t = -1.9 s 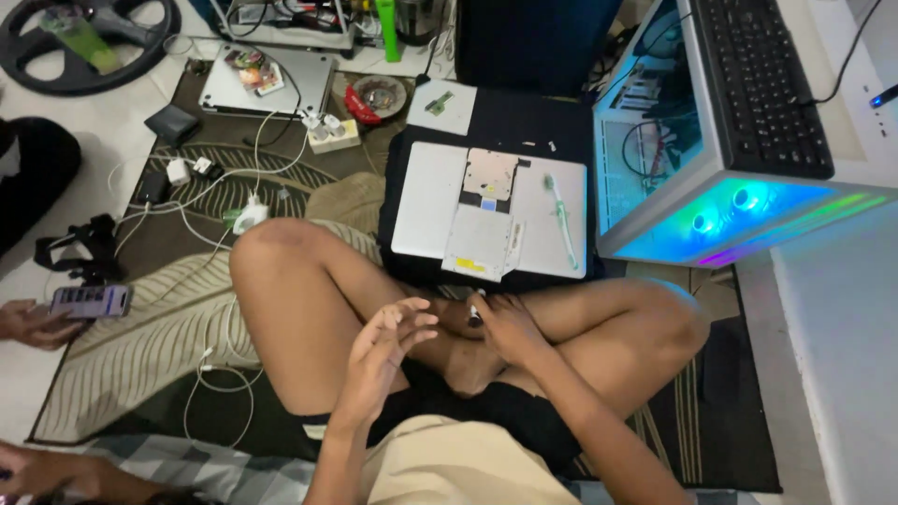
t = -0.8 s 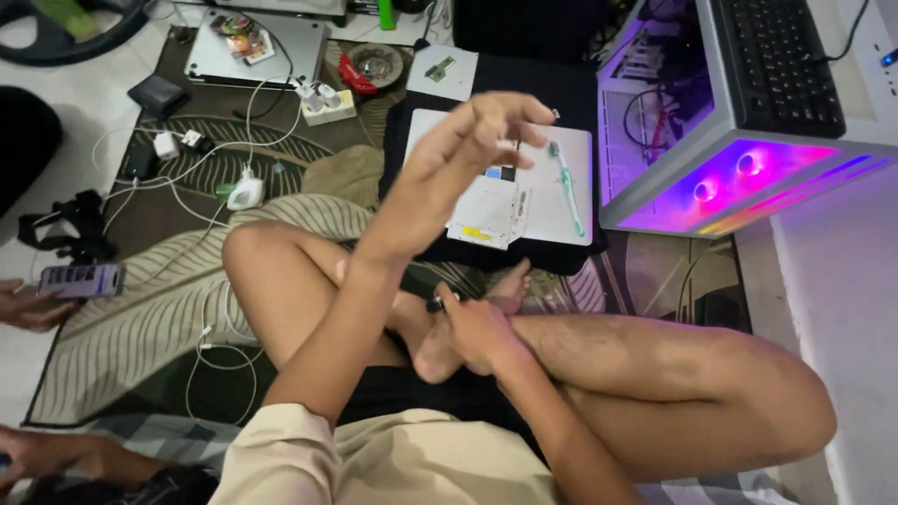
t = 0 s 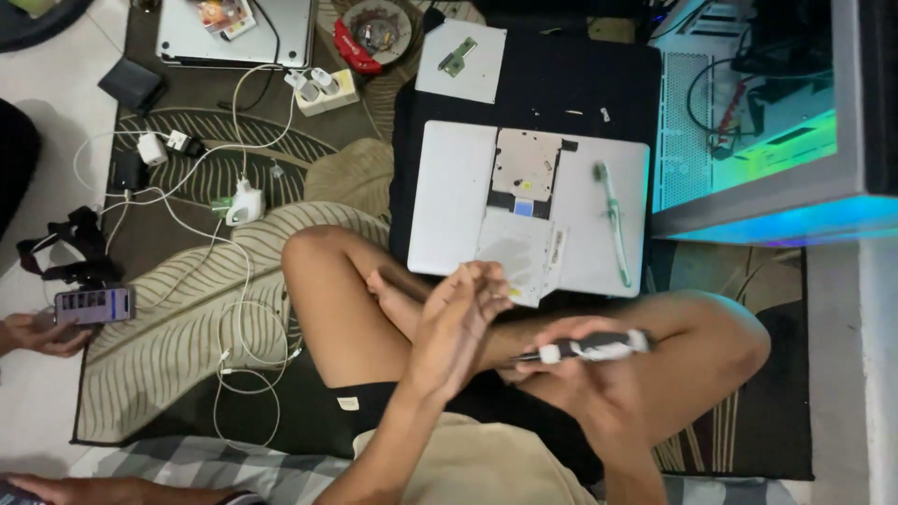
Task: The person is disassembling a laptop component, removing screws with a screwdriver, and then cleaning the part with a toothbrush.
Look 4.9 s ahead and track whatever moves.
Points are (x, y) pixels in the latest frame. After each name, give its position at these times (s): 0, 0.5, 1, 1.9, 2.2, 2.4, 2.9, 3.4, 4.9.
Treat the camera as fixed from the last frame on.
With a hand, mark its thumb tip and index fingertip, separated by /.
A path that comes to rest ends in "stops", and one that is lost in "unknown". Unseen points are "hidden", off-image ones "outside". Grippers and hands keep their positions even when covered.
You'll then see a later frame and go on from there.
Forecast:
black and white screwdriver: (586, 348) (621, 282) (592, 248) (600, 277) (597, 288) (589, 281) (599, 234) (562, 170) (548, 171)
left hand: (469, 279)/(491, 270) (502, 251)/(529, 259) (501, 241)/(527, 252) (503, 241)/(531, 250) (499, 241)/(531, 248) (498, 239)/(530, 248) (471, 229)/(504, 222) (492, 178)/(480, 125) (496, 185)/(469, 123)
right hand: (565, 362)/(569, 334) (710, 313)/(562, 283) (555, 239)/(619, 208) (606, 284)/(553, 259) (632, 308)/(551, 266) (571, 272)/(545, 254) (590, 234)/(597, 220) (548, 185)/(603, 149) (534, 186)/(576, 144)

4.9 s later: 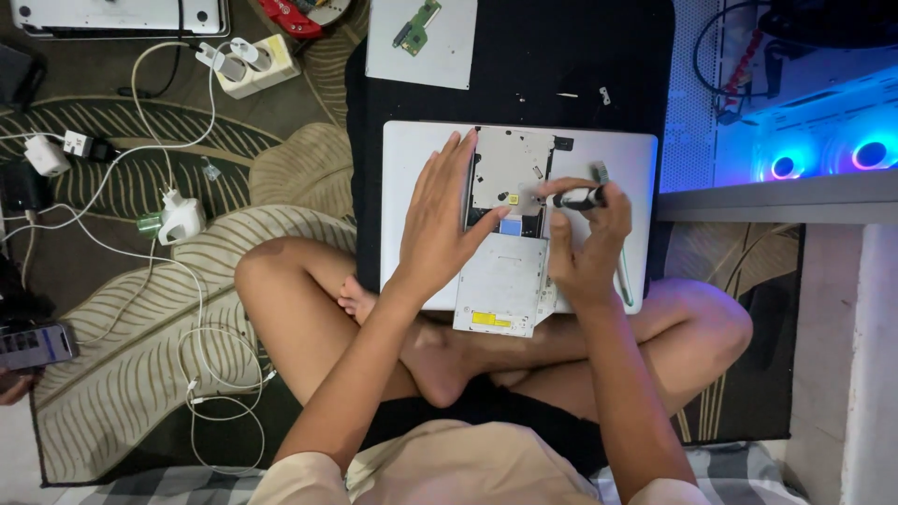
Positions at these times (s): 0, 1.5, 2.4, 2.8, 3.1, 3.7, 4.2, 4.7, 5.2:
black and white screwdriver: (575, 199) (572, 200) (565, 198) (565, 196) (569, 201) (618, 202) (608, 190) (607, 192) (611, 197)
left hand: (509, 207)/(477, 134) (512, 211)/(483, 138) (515, 208)/(482, 133) (437, 194)/(436, 173) (456, 201)/(449, 194) (447, 189)/(438, 196) (430, 189)/(439, 178) (456, 209)/(451, 203) (438, 199)/(436, 194)
right hand: (556, 212)/(614, 174) (546, 207)/(612, 179) (549, 206)/(592, 183) (549, 207)/(587, 183) (549, 210)/(599, 188) (588, 200)/(679, 194) (580, 190)/(664, 172) (580, 191)/(668, 172) (585, 197)/(675, 181)

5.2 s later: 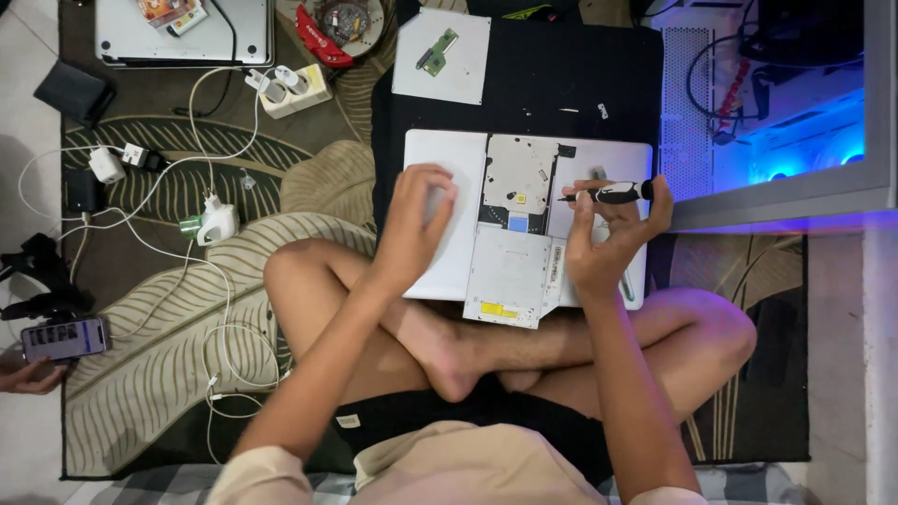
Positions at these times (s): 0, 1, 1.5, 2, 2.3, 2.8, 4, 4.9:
black and white screwdriver: (610, 194) (628, 387) (599, 388) (608, 382) (617, 384) (623, 293) (507, 147) (492, 145)
left hand: (453, 195)/(452, 191) (486, 346)/(449, 295) (491, 343)/(455, 291) (494, 337)/(467, 287) (486, 334)/(465, 288) (476, 315)/(477, 232) (495, 208)/(476, 168) (495, 206)/(476, 170)
right hand: (587, 196)/(667, 175) (763, 418)/(555, 355) (711, 441)/(524, 347) (733, 434)/(539, 343) (592, 386)/(552, 341) (707, 328)/(668, 263) (504, 168)/(526, 117) (489, 165)/(500, 111)

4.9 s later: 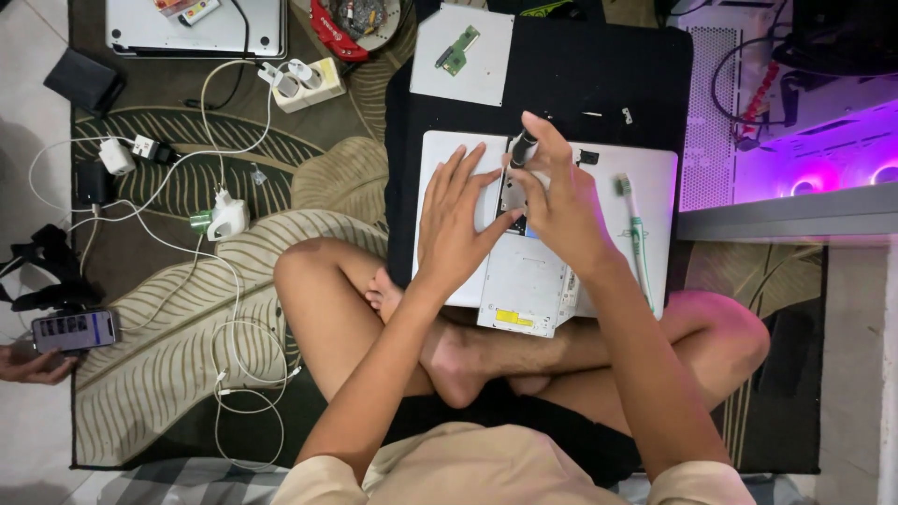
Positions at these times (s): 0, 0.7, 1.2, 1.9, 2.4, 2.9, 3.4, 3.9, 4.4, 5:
black and white screwdriver: (521, 150) (530, 151) (529, 151) (522, 159) (521, 162) (524, 164) (609, 105) (567, 126) (565, 127) (584, 97)
right hand: (516, 171)/(531, 117) (517, 171)/(544, 116) (514, 171)/(542, 113) (510, 176)/(536, 123) (516, 177)/(536, 130) (516, 180)/(545, 131) (579, 115)/(596, 91) (567, 139)/(563, 116) (566, 143)/(562, 119) (576, 109)/(577, 91)

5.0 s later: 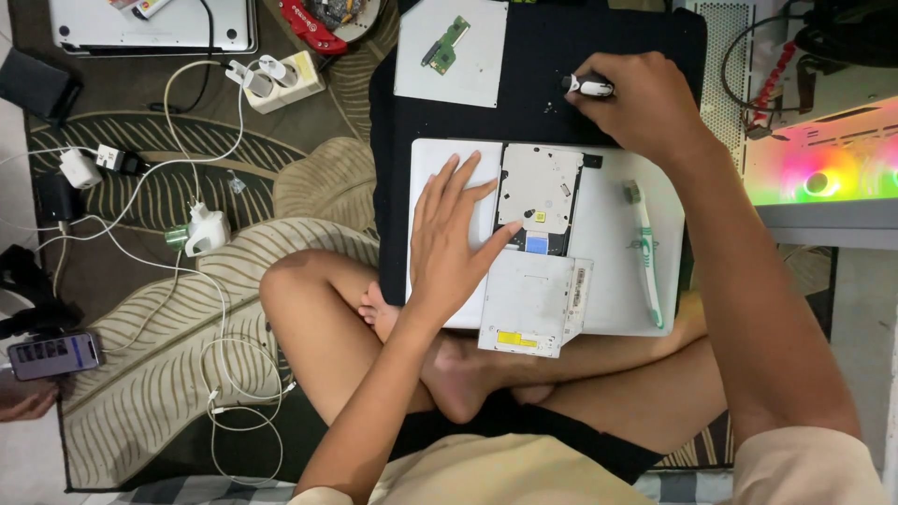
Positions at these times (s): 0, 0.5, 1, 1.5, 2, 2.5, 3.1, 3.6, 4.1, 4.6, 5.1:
black and white screwdriver: (589, 87) (564, 99) (577, 91) (587, 107) (667, 100) (728, 328) (714, 333) (713, 331) stops
left hand: (517, 226)/(495, 189) (516, 227)/(494, 190) (513, 226)/(491, 190) (513, 221)/(490, 185) (510, 214)/(489, 172) (506, 208)/(488, 163) (505, 120)/(504, 107) (512, 115)/(517, 106) (520, 112)/(515, 109) (514, 109)/(511, 105) (516, 106)/(513, 105)
right hand: (581, 101)/(582, 81) (573, 111)/(560, 89) (575, 105)/(567, 82) (596, 121)/(574, 93) (649, 117)/(667, 79) (717, 324)/(734, 310) (706, 330)/(719, 312) (706, 327)/(714, 311) stops

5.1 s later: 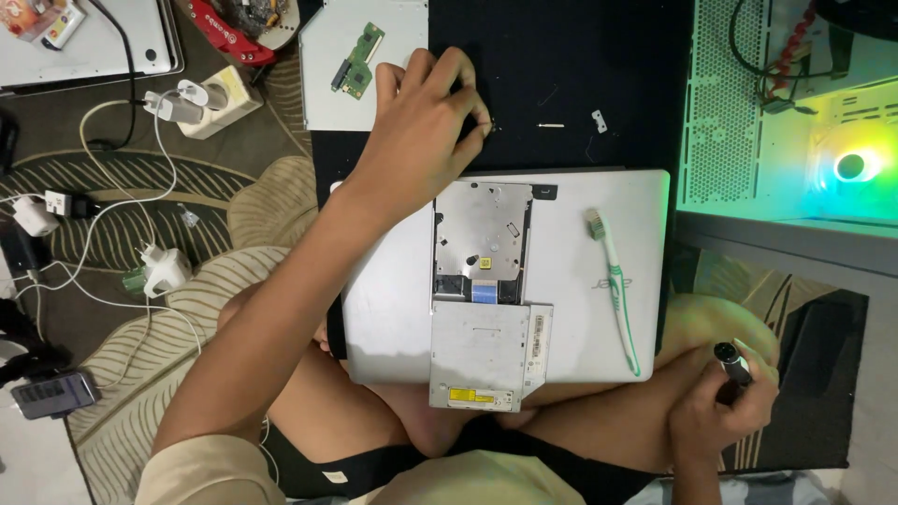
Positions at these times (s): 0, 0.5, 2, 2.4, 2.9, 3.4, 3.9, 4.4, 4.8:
black and white screwdriver: (732, 368) (735, 371) outside outside outside outside outside (639, 461) (485, 259)
left hand: (478, 126)/(473, 126) (477, 128)/(474, 130) outside outside outside/(512, 494) (469, 493)/(506, 475) (463, 469)/(498, 447) (424, 399)/(443, 372) (443, 298)/(418, 242)
right hand: (723, 362)/(737, 348) (724, 361)/(738, 352) outside outside outside outside (550, 504)/outside (579, 414)/outside (470, 268)/(527, 242)

